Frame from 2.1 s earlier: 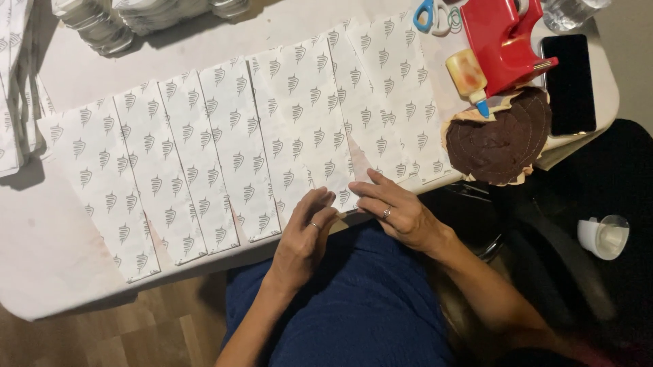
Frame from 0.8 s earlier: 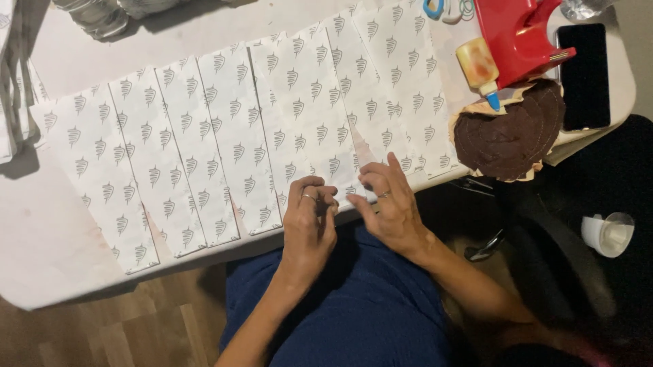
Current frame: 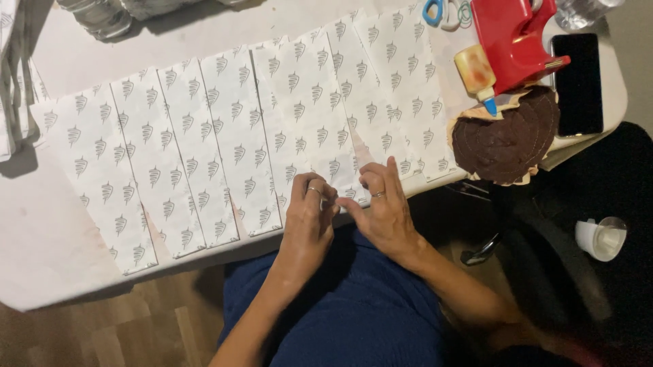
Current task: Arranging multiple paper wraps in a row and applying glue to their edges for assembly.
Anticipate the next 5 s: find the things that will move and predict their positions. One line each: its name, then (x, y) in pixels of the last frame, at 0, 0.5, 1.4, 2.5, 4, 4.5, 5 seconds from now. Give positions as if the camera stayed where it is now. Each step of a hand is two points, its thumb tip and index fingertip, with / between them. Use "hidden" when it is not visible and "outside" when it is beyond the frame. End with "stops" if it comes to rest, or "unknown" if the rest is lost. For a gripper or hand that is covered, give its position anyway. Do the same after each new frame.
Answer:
white leaf-print paper wrap: (278, 129) (278, 129) (284, 132) (295, 127) stops
white leaf-print paper wrap: (316, 117) (314, 116) (325, 114) (356, 101) stops
left hand: (337, 205)/(332, 200) (347, 203)/(333, 199) (303, 224)/(297, 212) (312, 222)/(310, 218) (321, 207)/(302, 201) (305, 210)/(303, 203) (308, 212)/(303, 204)
right hand: (338, 197)/(359, 183) (353, 190)/(361, 181) (336, 221)/(332, 185) (336, 215)/(332, 207) (331, 198)/(333, 195) stops

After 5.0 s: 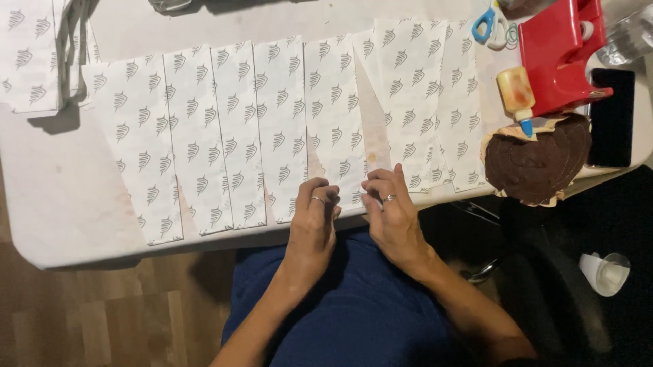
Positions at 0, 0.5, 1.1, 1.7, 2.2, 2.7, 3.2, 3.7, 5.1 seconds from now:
white leaf-print paper wrap: (283, 129) (283, 128) (326, 119) (318, 126) stops
white leaf-print paper wrap: (336, 122) (332, 127) (376, 123) (358, 121) stops
left hand: (339, 207)/(337, 198) (332, 201)/(320, 181) (374, 203)/(349, 163) (328, 221)/(326, 204) (324, 216)/(320, 215) (326, 211)/(316, 215) (318, 209)/(316, 206) (317, 207)/(310, 195) (322, 204)/(309, 193)
right hand: (361, 194)/(366, 190) (353, 203)/(354, 188) (368, 209)/(384, 166) (341, 217)/(341, 205) (346, 213)/(346, 210) (341, 206)/(349, 210) (343, 200)/(344, 193) (345, 196)/(343, 191) (348, 203)/(346, 193)

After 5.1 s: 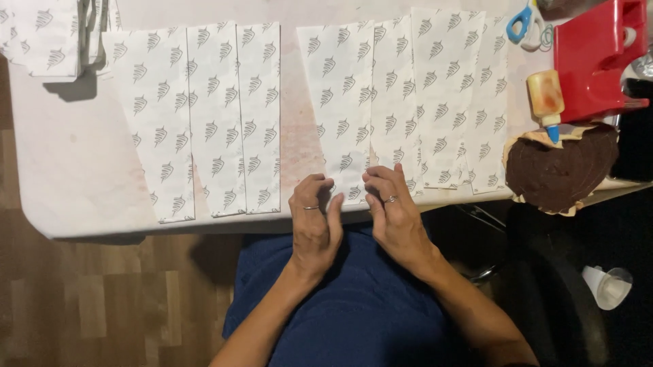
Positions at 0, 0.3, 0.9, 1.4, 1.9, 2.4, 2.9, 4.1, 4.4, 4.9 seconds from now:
white leaf-print paper wrap: (259, 117) (259, 117) (259, 117) (259, 117) (259, 117) (258, 116) (292, 113) (302, 119) stops
white leaf-print paper wrap: (341, 111) (342, 111) (342, 113) (342, 111) (342, 112) (346, 110) (378, 98) stops
left hand: (340, 194)/(328, 182) (333, 195)/(330, 184) (321, 207)/(327, 192) (320, 229)/(322, 209) (311, 228)/(317, 215) (317, 192)/(277, 153) (347, 185)/(322, 148) (304, 213)/(303, 211) (308, 207)/(300, 211) (301, 206)/(297, 202)
right hand: (366, 195)/(365, 184) (351, 196)/(363, 182) (362, 194)/(365, 184) (361, 195)/(364, 184) (367, 195)/(365, 188) (323, 232)/(326, 178) (345, 211)/(357, 169) (325, 209)/(327, 208) (324, 205)/(329, 208) (323, 202)/(325, 190)

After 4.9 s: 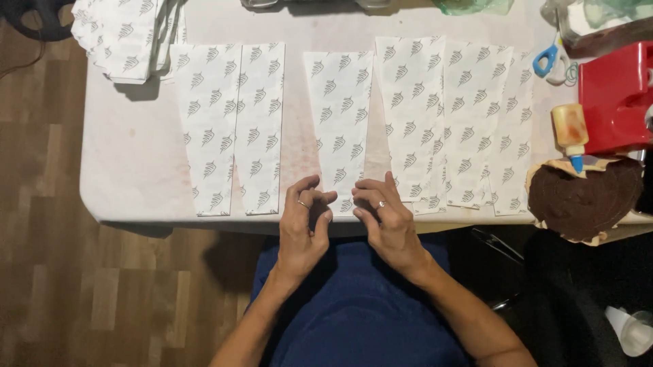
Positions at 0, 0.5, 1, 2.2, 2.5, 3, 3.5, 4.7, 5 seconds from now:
white leaf-print paper wrap: (258, 126) (258, 126) (258, 126) (296, 128) (309, 130) (307, 131) stops
white leaf-print paper wrap: (341, 131) (340, 132) (340, 132) (354, 131) (362, 130) stops
left hand: (330, 211)/(327, 206) (328, 206)/(323, 199) (351, 212)/(328, 196) (355, 187)/(328, 152) (337, 206)/(312, 162) (307, 220)/(307, 200) (306, 218)/(305, 217) (301, 208)/(294, 196) (296, 206)/(292, 197)
right hand: (351, 208)/(353, 198) (355, 207)/(352, 198) (354, 210)/(354, 197) (352, 222)/(356, 182) (352, 218)/(356, 184) (323, 217)/(320, 207) (325, 216)/(329, 214) (327, 208)/(325, 199) (326, 209)/(327, 198)

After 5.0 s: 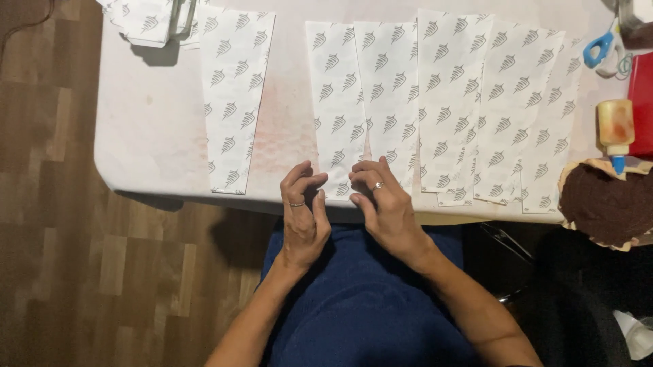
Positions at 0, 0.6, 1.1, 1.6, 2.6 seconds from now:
white leaf-print paper wrap: (234, 100) (234, 100) (297, 100) (302, 106) (303, 106)
left hand: (319, 189)/(316, 179) (284, 183)/(284, 169) (347, 176)/(310, 140) (287, 205)/(282, 179) (290, 192)/(282, 195)
right hand: (349, 194)/(352, 182) (354, 197)/(347, 186) (371, 199)/(349, 174) (303, 203)/(298, 187) (308, 195)/(314, 198)

